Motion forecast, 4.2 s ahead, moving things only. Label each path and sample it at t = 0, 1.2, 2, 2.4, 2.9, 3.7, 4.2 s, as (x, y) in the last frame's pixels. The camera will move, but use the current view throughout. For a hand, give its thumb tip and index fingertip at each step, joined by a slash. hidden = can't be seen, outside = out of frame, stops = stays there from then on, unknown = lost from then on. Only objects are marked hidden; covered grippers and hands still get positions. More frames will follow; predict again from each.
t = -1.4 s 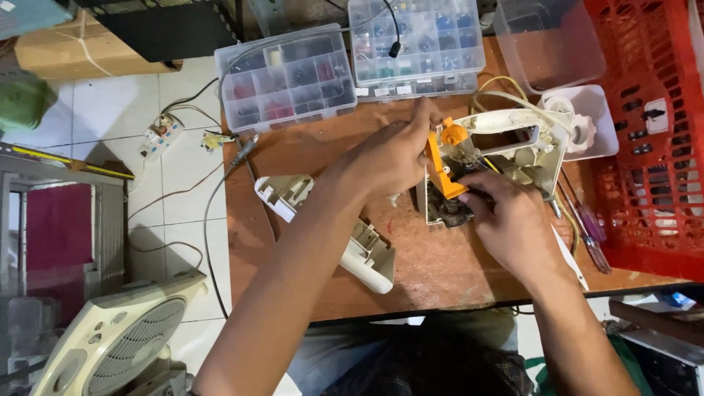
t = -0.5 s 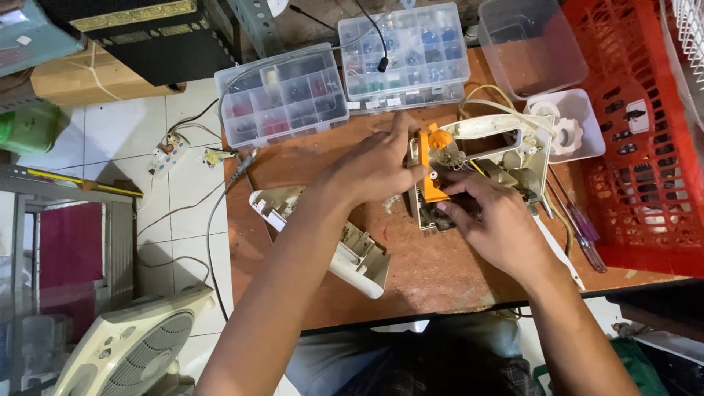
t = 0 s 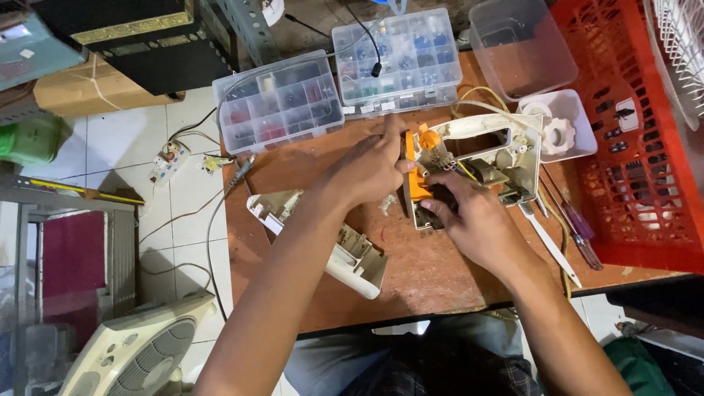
left hand: (410, 172)/(404, 136) (415, 160)/(412, 129) (422, 168)/(422, 137) (421, 168)/(417, 146) (426, 183)/(417, 136) (424, 166)/(418, 136) (418, 172)/(415, 139)
right hand: (428, 211)/(430, 192) (440, 206)/(437, 202) (444, 205)/(436, 202) (444, 206)/(431, 202) (446, 203)/(440, 203) (443, 200)/(444, 196) (436, 207)/(436, 190)

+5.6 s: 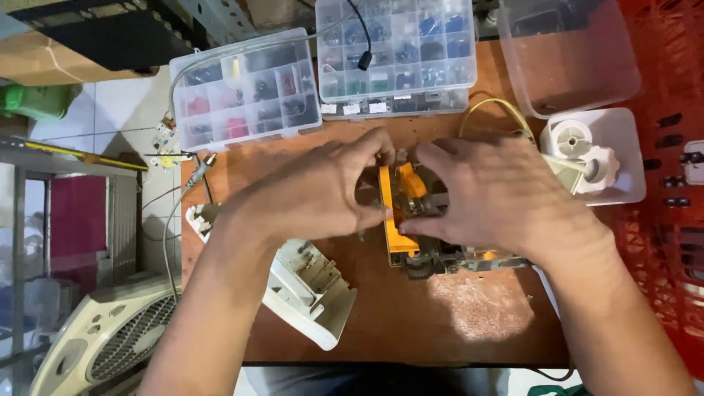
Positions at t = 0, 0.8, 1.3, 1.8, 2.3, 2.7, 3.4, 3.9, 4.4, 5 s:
opened white hand mixer body with motor: (479, 233) (466, 226) (458, 224) (462, 222) (468, 212) (466, 204) (441, 193) (431, 209) (423, 219) (415, 220)
orange plastic ejector lever: (391, 216) (387, 199) (389, 196) (387, 185) (411, 127) (413, 123) (434, 87) (452, 134) (442, 154) (454, 153)
white mixer casing half: (288, 275) (288, 275) (275, 264) (283, 284) (283, 284) (271, 238) (250, 232) stops
left hand: (376, 223)/(390, 181) (313, 143)/(334, 138) (219, 164)/(235, 149) (308, 192)/(299, 177) (413, 225)/(377, 185) (446, 237)/(384, 154) (371, 182)/(338, 115) (346, 169)/(350, 125) (345, 178)/(348, 130) (336, 183)/(344, 134)
right hand: (402, 233)/(412, 155) (389, 192)/(428, 159) (388, 191)/(409, 131) (389, 178)/(423, 115) (420, 111)/(485, 126) (416, 123)/(488, 99) (508, 71)/(491, 84) (525, 136)/(498, 149) (486, 169)/(480, 140) (541, 168)/(519, 118)

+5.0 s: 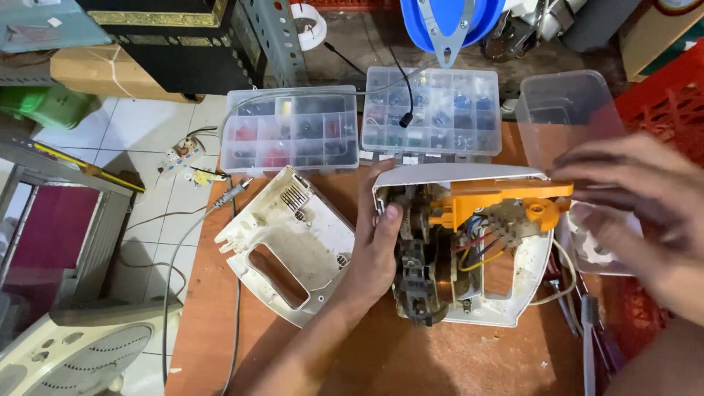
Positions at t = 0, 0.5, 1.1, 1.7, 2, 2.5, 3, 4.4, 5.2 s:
opened white hand mixer body with motor: (460, 250) (459, 245) (461, 251) (463, 256) (463, 257) (458, 263) (454, 262) (447, 264) (448, 264)
orange plastic ejector lever: (495, 196) (491, 191) (480, 183) (494, 172) (509, 197) (506, 238) (495, 237) (489, 231) (480, 231)
left hand: (393, 205)/(396, 167) (387, 198)/(390, 163) (389, 182)/(391, 156) (395, 185)/(400, 159) (396, 189)/(403, 164) (387, 223)/(392, 181) (394, 246)/(388, 194) (386, 252)/(378, 195) (382, 245)/(378, 189)
right hand: (577, 215)/(556, 172) (562, 217)/(548, 158) (555, 192)/(538, 158) (571, 163)/(568, 148) (577, 173)/(560, 153) (549, 267)/(530, 209) (536, 251)/(521, 214) (534, 238)/(528, 228) (487, 264)/(458, 222)

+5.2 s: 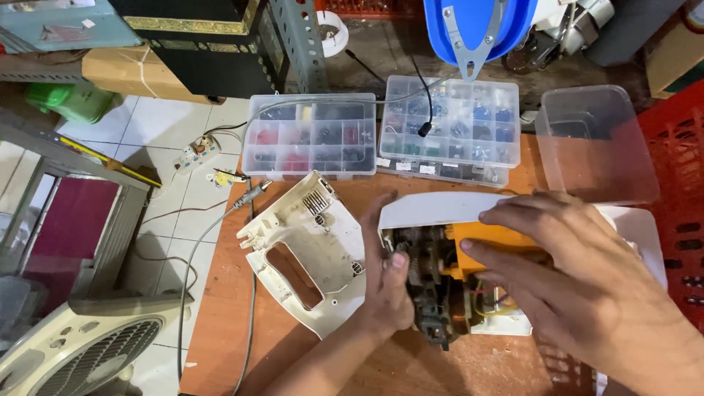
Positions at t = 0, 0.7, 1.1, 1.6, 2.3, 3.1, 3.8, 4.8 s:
opened white hand mixer body with motor: (462, 275) (461, 270) (464, 255) (466, 254) (471, 252) (484, 256) (471, 262) (468, 273)
orange plastic ejector lever: (495, 244) (482, 234) (480, 196) (475, 191) (482, 188) (464, 185) (428, 189) (430, 195)
left hand: (399, 254)/(395, 198) (395, 247)/(391, 194) (393, 220)/(394, 190) (433, 233)/(397, 186) (453, 224)/(403, 186) (397, 235)/(389, 201) (436, 218)/(415, 180) (424, 215)/(420, 201)
right hand: (500, 277)/(474, 234) (502, 262)/(498, 213) (522, 204)/(517, 179) (531, 178)/(526, 161) (515, 189)/(501, 154) (460, 223)/(456, 164) (481, 186)/(454, 149) (463, 212)/(448, 189)

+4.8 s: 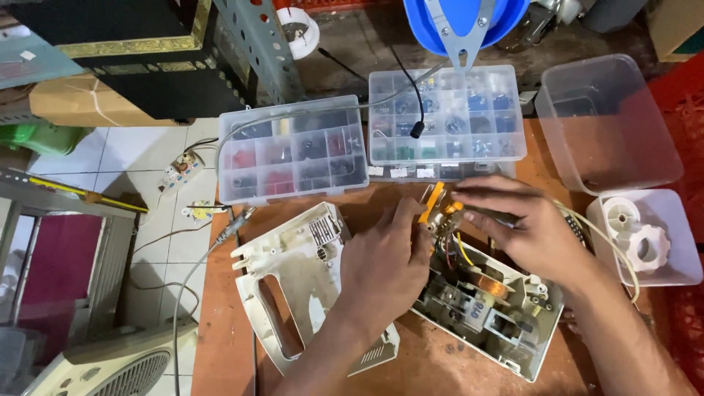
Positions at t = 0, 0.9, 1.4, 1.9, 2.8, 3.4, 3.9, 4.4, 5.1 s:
opened white hand mixer body with motor: (484, 291) (492, 290) (493, 291) (496, 290) (493, 279) (496, 280) (497, 285) stops
left hand: (426, 231)/(420, 214) (447, 233)/(451, 205) (456, 240)/(449, 199) (452, 249)/(423, 211) (441, 261)/(425, 221) (449, 249)/(426, 224) (450, 247)/(427, 220) (452, 245)/(440, 211) (449, 245)/(445, 226)
right hand: (470, 220)/(450, 197) (465, 198)/(445, 195) (467, 211)/(443, 201) (459, 214)/(439, 206) (464, 225)/(443, 216) (461, 230)/(444, 221) (465, 214)/(443, 208) (471, 226)/(448, 214) (464, 202)/(450, 203)

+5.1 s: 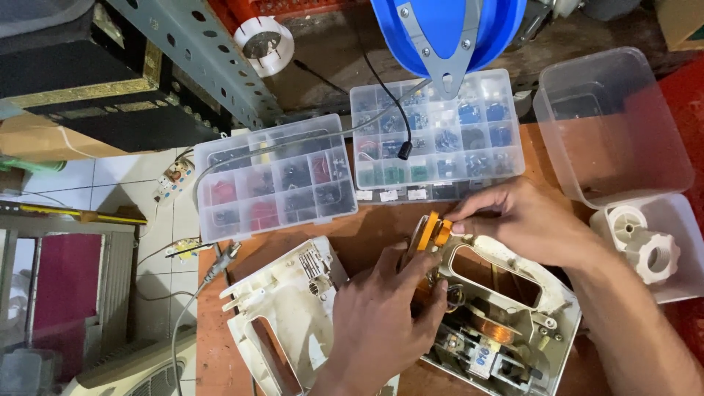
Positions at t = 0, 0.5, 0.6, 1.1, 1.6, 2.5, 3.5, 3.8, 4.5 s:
opened white hand mixer body with motor: (497, 324) (500, 326) (502, 330) (510, 345) (515, 355) stops
orange plastic ejector lever: (425, 242) (426, 242) (428, 247) (432, 275) (436, 283) (432, 277) (432, 275) stops
left hand: (442, 283)/(437, 260) (443, 281)/(450, 249) (444, 285)/(455, 249) (458, 296)/(423, 248) (462, 303)/(429, 272) (452, 293)/(418, 257) (452, 295)/(421, 273) (444, 293)/(449, 263) (454, 291)/(426, 268)
right hand: (457, 226)/(443, 226) (460, 225)/(442, 222) (465, 227)/(448, 226) (479, 256)/(460, 248) (474, 258)/(469, 261) (476, 275)/(458, 262) (470, 244)/(459, 250) (468, 240)/(460, 248) (460, 270)/(445, 235)

